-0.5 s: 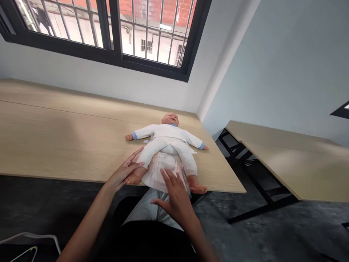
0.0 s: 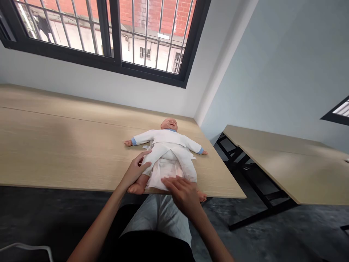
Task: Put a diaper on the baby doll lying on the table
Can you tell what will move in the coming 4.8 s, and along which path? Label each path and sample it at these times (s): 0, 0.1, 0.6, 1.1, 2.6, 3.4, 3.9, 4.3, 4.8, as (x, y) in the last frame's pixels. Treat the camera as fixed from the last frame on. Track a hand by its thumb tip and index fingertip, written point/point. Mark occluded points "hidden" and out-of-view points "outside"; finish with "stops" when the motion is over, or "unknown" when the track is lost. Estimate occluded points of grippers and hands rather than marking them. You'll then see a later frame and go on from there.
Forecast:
white disposable diaper: (166, 171) (164, 166) (170, 152) (169, 151) (167, 154) stops
left hand: (152, 163)/(152, 152) (152, 164)/(154, 154) (151, 168)/(154, 157) (177, 171)/(183, 163) (186, 153)/(190, 155) (185, 149)/(182, 148) (185, 145)/(184, 142) (184, 136)/(184, 135) (183, 134)/(182, 135)
right hand: (170, 187)/(159, 182) (168, 176)/(160, 173) (170, 132)/(168, 131) (170, 137)/(177, 141) (191, 154)/(191, 152) (196, 151)/(198, 150) (186, 147)/(191, 145) (177, 144)/(180, 142) (177, 153)/(172, 150)

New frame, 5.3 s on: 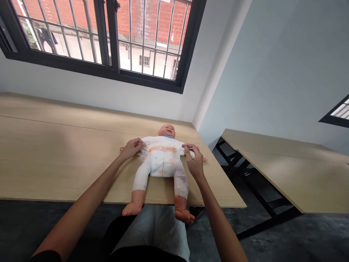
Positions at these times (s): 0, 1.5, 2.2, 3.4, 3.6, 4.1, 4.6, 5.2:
left hand: (146, 145)/(145, 147) (141, 152)/(140, 150) (153, 152)/(150, 150) (152, 145)/(157, 148) (154, 147)/(158, 151) (155, 155)/(162, 153) (156, 156)/(162, 153) (166, 167)/(169, 159)
right hand: (186, 147)/(183, 147) (140, 163)/(147, 153) (149, 154)/(151, 147) (159, 148)/(161, 153) (164, 149)/(165, 152) (171, 145)/(173, 144) (171, 141)/(170, 145) (176, 155)/(175, 155)

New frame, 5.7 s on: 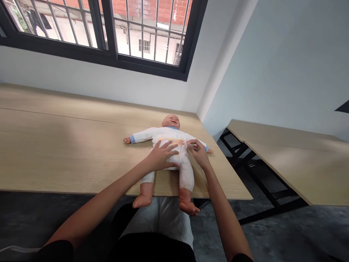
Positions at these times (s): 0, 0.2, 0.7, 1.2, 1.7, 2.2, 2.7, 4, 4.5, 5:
left hand: (179, 167)/(179, 156) (180, 166)/(180, 156) (178, 161)/(179, 157) (163, 152)/(163, 151) (160, 163)/(159, 166) (159, 163)/(158, 166) (158, 163)/(157, 165) (156, 130)/(158, 138) (164, 136)/(168, 141) unknown
right hand: (188, 145)/(187, 146) (184, 144)/(184, 144) (176, 144)/(176, 143) (182, 150)/(183, 147) (179, 166)/(179, 168) (177, 167)/(179, 166) (178, 167)/(180, 167) (184, 134)/(179, 141) (178, 135)/(173, 144) (179, 136)/(178, 135)

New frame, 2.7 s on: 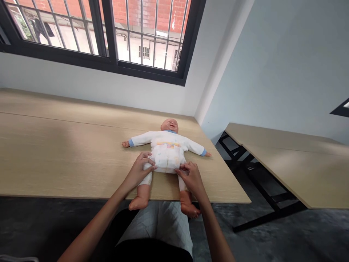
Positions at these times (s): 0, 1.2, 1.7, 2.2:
left hand: (156, 166)/(155, 168) (154, 133)/(156, 141) (162, 140)/(166, 144) unknown
right hand: (176, 170)/(178, 170) (181, 138)/(177, 144) (176, 138)/(171, 148) (177, 139)/(176, 138)

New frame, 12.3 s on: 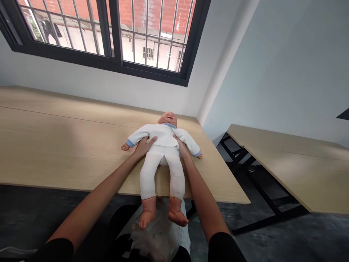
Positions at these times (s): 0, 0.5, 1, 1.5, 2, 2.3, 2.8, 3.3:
left hand: (157, 138)/(156, 138) (156, 139)/(154, 143) (154, 143)/(150, 147) (153, 153)/(150, 148) (156, 150)/(150, 149) (154, 147)/(149, 146) (155, 150)/(156, 147) (157, 150)/(157, 146)

